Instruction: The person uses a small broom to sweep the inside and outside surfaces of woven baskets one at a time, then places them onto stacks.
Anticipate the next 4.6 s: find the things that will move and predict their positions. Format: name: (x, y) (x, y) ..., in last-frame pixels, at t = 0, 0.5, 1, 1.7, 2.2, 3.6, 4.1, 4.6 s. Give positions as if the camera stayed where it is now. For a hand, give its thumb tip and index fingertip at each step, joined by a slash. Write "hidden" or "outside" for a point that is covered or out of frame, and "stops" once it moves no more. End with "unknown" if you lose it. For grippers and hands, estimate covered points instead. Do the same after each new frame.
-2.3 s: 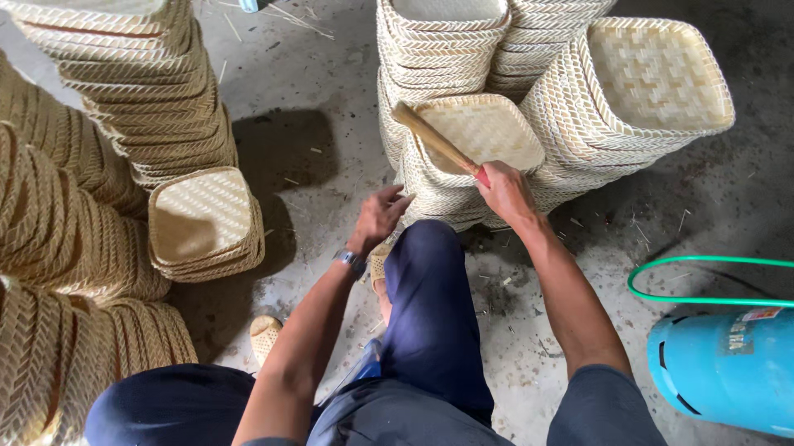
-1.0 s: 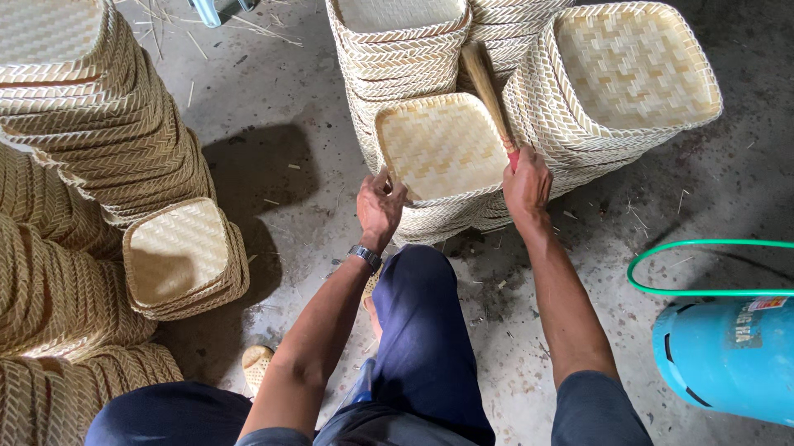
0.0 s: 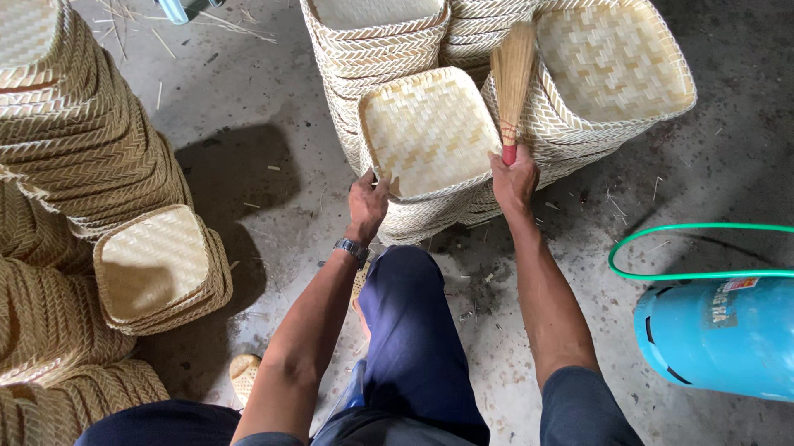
small straw broom with red handle: (511, 97) (509, 99) (459, 123) (433, 138) (479, 102) (358, 111) (261, 245) (276, 249)
left hand: (388, 176)/(384, 172) (390, 173)/(375, 161) (362, 215)/(344, 200) (275, 319)/(274, 324) (363, 191)/(357, 172) (278, 292)/(275, 289) (185, 300)/(189, 308) (209, 281)/(213, 278)
right hand: (489, 154)/(505, 155) (488, 155)/(504, 159) (452, 185)/(466, 174) (457, 175)/(461, 151) (482, 155)/(497, 150) (385, 180)/(384, 155) (303, 251)/(294, 231) (313, 253)/(309, 236)

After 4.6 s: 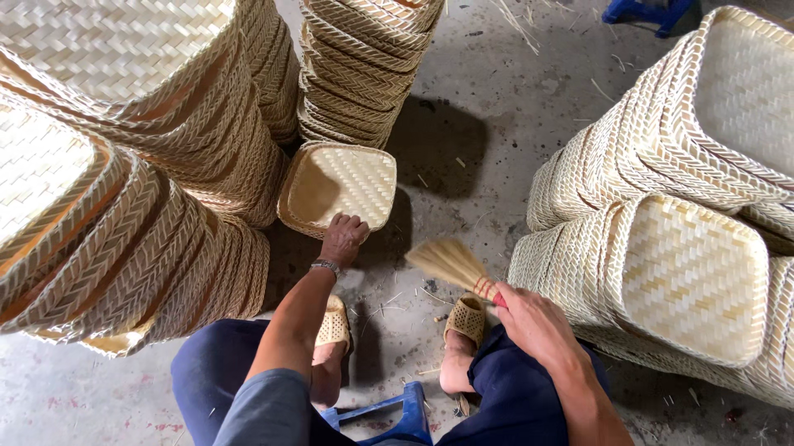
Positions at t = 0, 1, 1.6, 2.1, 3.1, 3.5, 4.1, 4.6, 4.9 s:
small straw broom with red handle: (462, 273) (568, 230) (373, 313) (493, 226) (498, 231) (521, 249) (464, 272) (402, 315) (463, 286)
square woven bamboo basket: (344, 187) (451, 302) (422, 257) (404, 260) (414, 312) (430, 345) (417, 331) (403, 299) (390, 289)
left hand: (356, 231)/(360, 230) (349, 262)/(358, 248) (338, 258)/(356, 256) (335, 249)/(347, 238) (356, 259)/(362, 254) (388, 271)/(380, 247) (404, 294)/(407, 278) (362, 277)/(369, 263) (324, 276)/(335, 267)
right hand: (498, 307)/(501, 286) (531, 299)/(543, 301) (414, 353)/(414, 349) (512, 282)/(530, 254) (495, 317)/(511, 298) (485, 321)/(492, 300) (488, 338)/(499, 308) (443, 357)/(434, 341) (482, 328)/(484, 324)

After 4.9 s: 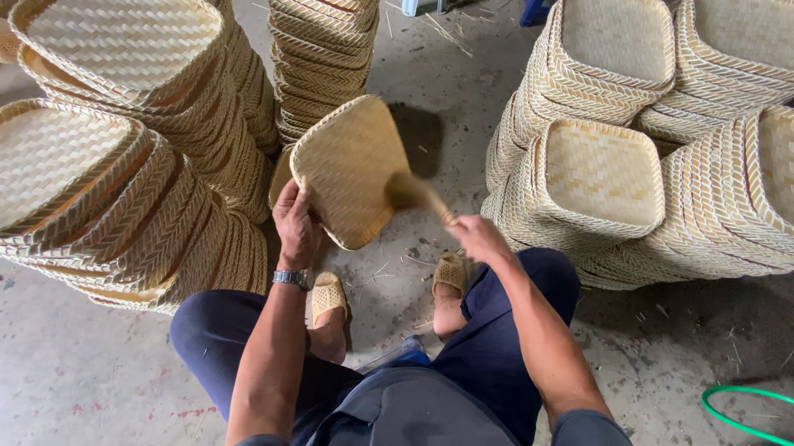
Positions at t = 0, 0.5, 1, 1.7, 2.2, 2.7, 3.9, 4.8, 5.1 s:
small straw broom with red handle: (424, 198) (412, 142) (473, 140) (531, 118) (676, 142) (694, 281) (626, 274) (399, 199) (397, 204)
square woven bamboo basket: (352, 171) (336, 171) (363, 176) (458, 147) (554, 156) (622, 163) (604, 172) stops
square woven bamboo basket: (50, 164) (50, 164) (50, 164) (50, 164) (50, 164) (50, 164) (50, 164) (50, 164) (18, 162)
left hand: (303, 184)/(311, 178) (294, 192)/(295, 183) (363, 209)/(364, 196) (445, 232)/(433, 189) (477, 179)/(478, 179) (548, 170)/(548, 171) (459, 192)/(454, 196) outside outside
right hand: (445, 227)/(448, 229) (436, 219)/(445, 186) (448, 206)/(458, 203) (524, 185)/(529, 198) (618, 200)/(620, 215) (615, 297)/(610, 300) (577, 306)/(583, 313) (432, 238)/(440, 223) (428, 241)/(439, 225)

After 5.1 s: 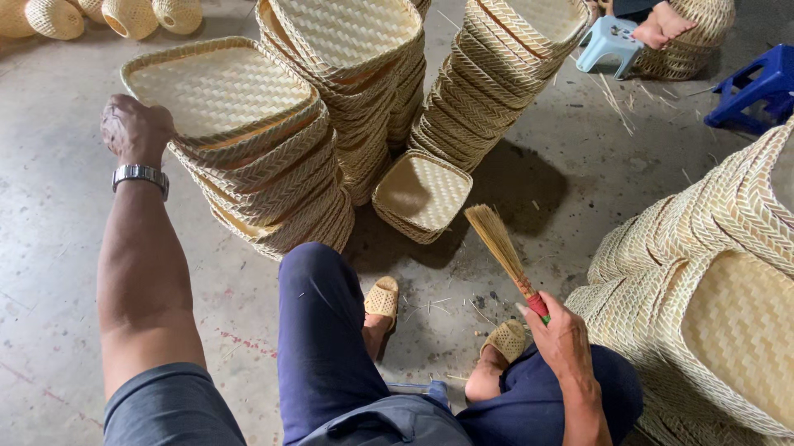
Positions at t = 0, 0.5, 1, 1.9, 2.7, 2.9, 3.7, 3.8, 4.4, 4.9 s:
small straw broom with red handle: (506, 258) (513, 255) (490, 190) (570, 229) (633, 237) (636, 248) (549, 253) (577, 275) (476, 280) (538, 253)
square woven bamboo basket: (218, 89) (211, 42) (484, 189) (487, 221) (495, 236) (497, 251) (466, 244) (464, 239) (490, 200) (477, 191)
left hand: (158, 112)/(144, 115) (112, 42)/(116, 41) (438, 177)/(439, 155) (446, 213)/(447, 194) (431, 227)/(438, 214) (459, 235)/(446, 211) (449, 231)/(456, 218) (450, 230)/(457, 218) (446, 204)/(453, 204) (433, 192)/(440, 181)
right hand: (523, 308)/(538, 296) (528, 305)/(544, 290) (519, 266)/(531, 236) (573, 295)/(569, 278) (573, 282)/(587, 274) (557, 285)/(579, 279) (565, 305)/(566, 285) (574, 298)/(581, 291) (508, 313)/(497, 299) (532, 300)/(529, 282)

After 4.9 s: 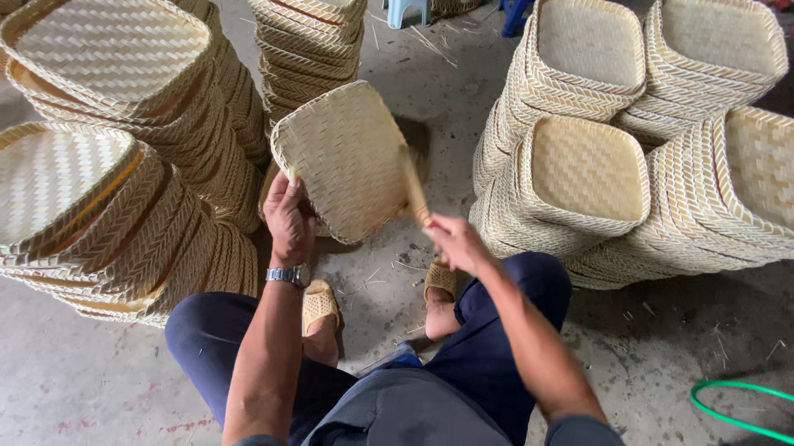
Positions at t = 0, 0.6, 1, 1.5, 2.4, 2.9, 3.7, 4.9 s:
small straw broom with red handle: (414, 188) (462, 122) (482, 125) (500, 140) (438, 170) (494, 157) (542, 166) (741, 183)
square woven bamboo basket: (344, 161) (358, 170) (380, 174) (410, 163) (383, 203) (363, 179) (453, 168) (576, 156)
left hand: (294, 177)/(296, 164) (379, 242)/(390, 223) (392, 261)/(402, 236) (405, 252)/(424, 225) (339, 215)/(340, 203) (326, 215)/(318, 196) (407, 222)/(401, 206) (496, 180)/(493, 185)
right hand: (427, 231)/(421, 218) (451, 192)/(459, 193) (456, 187)/(474, 197) (461, 200)/(470, 208) (439, 214)/(443, 217) (463, 221)/(466, 223) (513, 221)/(523, 230) (662, 231)/(671, 238)

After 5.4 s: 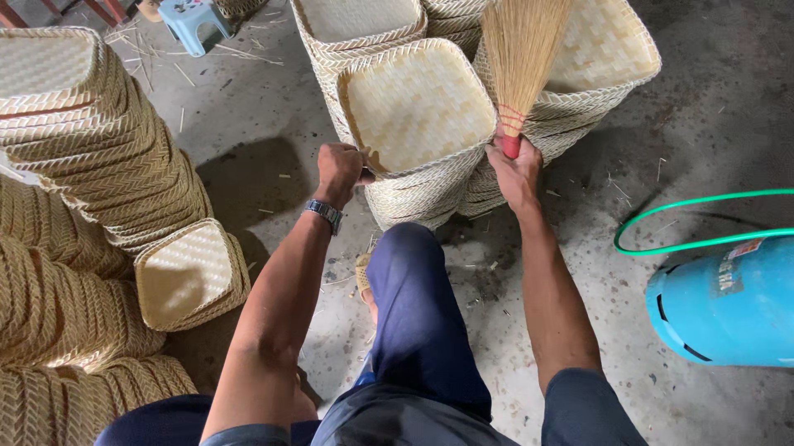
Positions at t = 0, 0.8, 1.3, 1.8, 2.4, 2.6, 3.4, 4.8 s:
small straw broom with red handle: (519, 72) (523, 83) (511, 89) (397, 136) (265, 238) (262, 255) (150, 287) (231, 305)
square woven bamboo basket: (417, 108) (422, 116) (421, 116) (435, 111) stops
square woven bamboo basket: outside outside outside outside outside outside outside (240, 241)
left hand: (369, 147)/(368, 160) (378, 150)/(372, 163) (381, 148)/(374, 165) (317, 208)/(310, 213) outside outside outside (173, 291)/(162, 275)
right hand: (489, 148)/(497, 132) (488, 152)/(495, 132) (483, 157)/(490, 140) (401, 203)/(407, 200) (305, 262)/(317, 249) (304, 267)/(309, 252) (243, 299)/(219, 279) (275, 311)/(274, 311)

